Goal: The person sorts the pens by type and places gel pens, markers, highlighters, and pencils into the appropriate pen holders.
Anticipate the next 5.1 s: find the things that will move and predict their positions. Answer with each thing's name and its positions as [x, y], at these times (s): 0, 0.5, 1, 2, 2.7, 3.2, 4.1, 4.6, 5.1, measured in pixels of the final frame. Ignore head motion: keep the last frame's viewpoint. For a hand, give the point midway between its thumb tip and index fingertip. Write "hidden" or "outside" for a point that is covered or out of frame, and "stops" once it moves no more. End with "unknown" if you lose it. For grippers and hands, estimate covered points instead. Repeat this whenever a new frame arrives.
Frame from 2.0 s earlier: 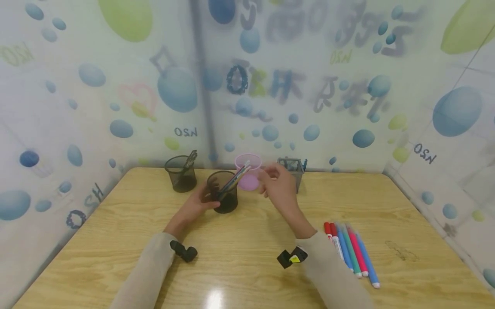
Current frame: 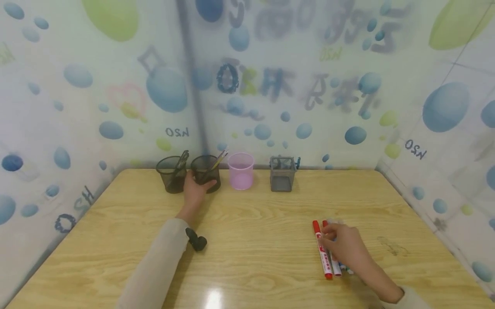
round pink pen holder: [241, 171] [241, 171] [241, 171] [241, 171] [241, 170] [242, 172] [236, 190] stops
red-capped marker with red end: [322, 250] [319, 250] [317, 251] [317, 248] [316, 246] [315, 242] [304, 208] [281, 184] [266, 172]
left hand: [201, 175] [199, 173] [199, 173] [214, 181] [232, 172] [236, 172] [229, 191] stops
right hand: [317, 237] [312, 242] [309, 245] [309, 243] [309, 240] [308, 234] [301, 200] [280, 179] [267, 170]

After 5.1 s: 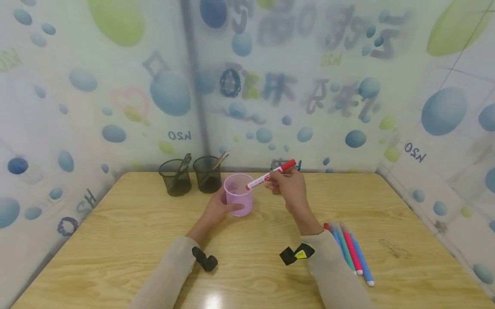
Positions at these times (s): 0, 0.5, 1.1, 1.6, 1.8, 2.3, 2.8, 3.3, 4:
red-capped marker with red end: [271, 174] [260, 178] [248, 186] stops
right hand: [269, 172] [257, 176] [249, 178] [250, 179] [250, 180] [252, 179] [252, 178] [250, 180] [260, 180]

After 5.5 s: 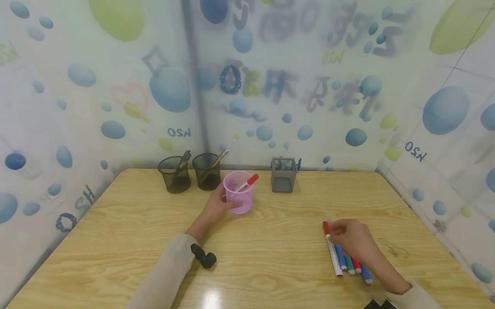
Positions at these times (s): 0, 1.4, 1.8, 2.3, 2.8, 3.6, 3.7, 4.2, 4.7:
red-capped marker with white end: [332, 249] [325, 247] [320, 237] [307, 208] [289, 184] [269, 172] [267, 172] [256, 178] [247, 183]
right hand: [325, 234] [312, 235] [315, 226] [305, 197] [291, 178] [272, 166] [269, 167] [260, 172] [255, 174]

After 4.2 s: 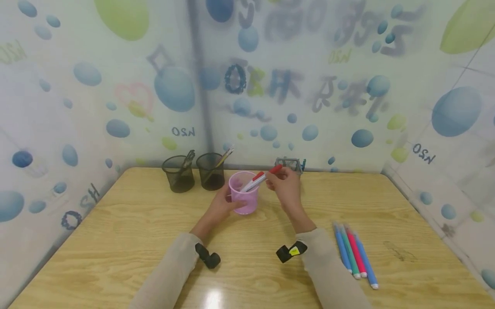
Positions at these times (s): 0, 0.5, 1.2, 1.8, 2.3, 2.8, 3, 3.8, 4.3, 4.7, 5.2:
round pink pen holder: [244, 191] [244, 192] [244, 192] [244, 192] [243, 190] [245, 183] [245, 181] [248, 174] stops
red-capped marker with white end: [261, 179] [252, 184] [253, 182] [252, 182] [259, 169] stops
left hand: [239, 192] [239, 191] [239, 191] [238, 192] [238, 190] [238, 183] [239, 181] [242, 176] [239, 176] [249, 185] [271, 183]
right hand: [264, 173] [259, 175] [257, 177] [257, 178] [268, 170] [296, 172] [306, 183] [331, 223] [334, 237] [329, 242] [324, 244]

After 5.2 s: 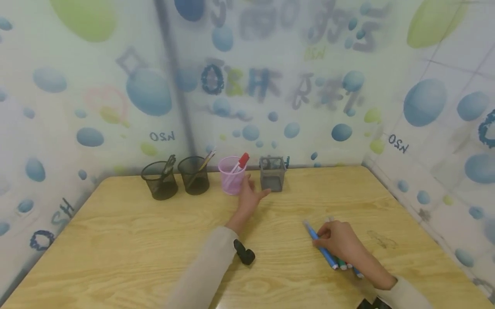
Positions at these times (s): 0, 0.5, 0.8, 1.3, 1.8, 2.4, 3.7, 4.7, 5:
square gray mesh pen holder: [271, 173] [273, 174] [273, 172] [275, 173] [272, 186] stops
blue felt-tip pen: [321, 245] [321, 245] [320, 244] [322, 246] [320, 220] [313, 182] [282, 174] [273, 180] [272, 180]
left hand: [256, 182] [260, 177] [263, 175] [262, 175] [261, 186] stops
right hand: [310, 240] [311, 241] [311, 241] [312, 240] [315, 213] [312, 177] [280, 172] [274, 172] [274, 171]

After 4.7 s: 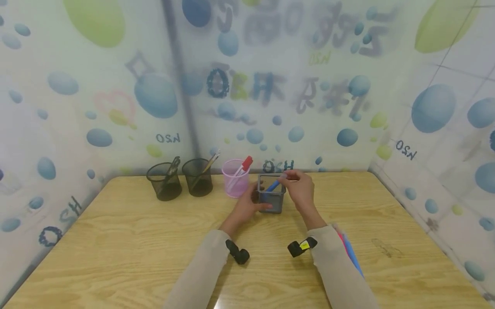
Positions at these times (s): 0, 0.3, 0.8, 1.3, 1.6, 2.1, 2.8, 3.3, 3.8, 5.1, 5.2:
right hand: [277, 176] [277, 174] [278, 174] [280, 172] [281, 172] [290, 175] [311, 202] [324, 224] [324, 230] [318, 242] [318, 243]

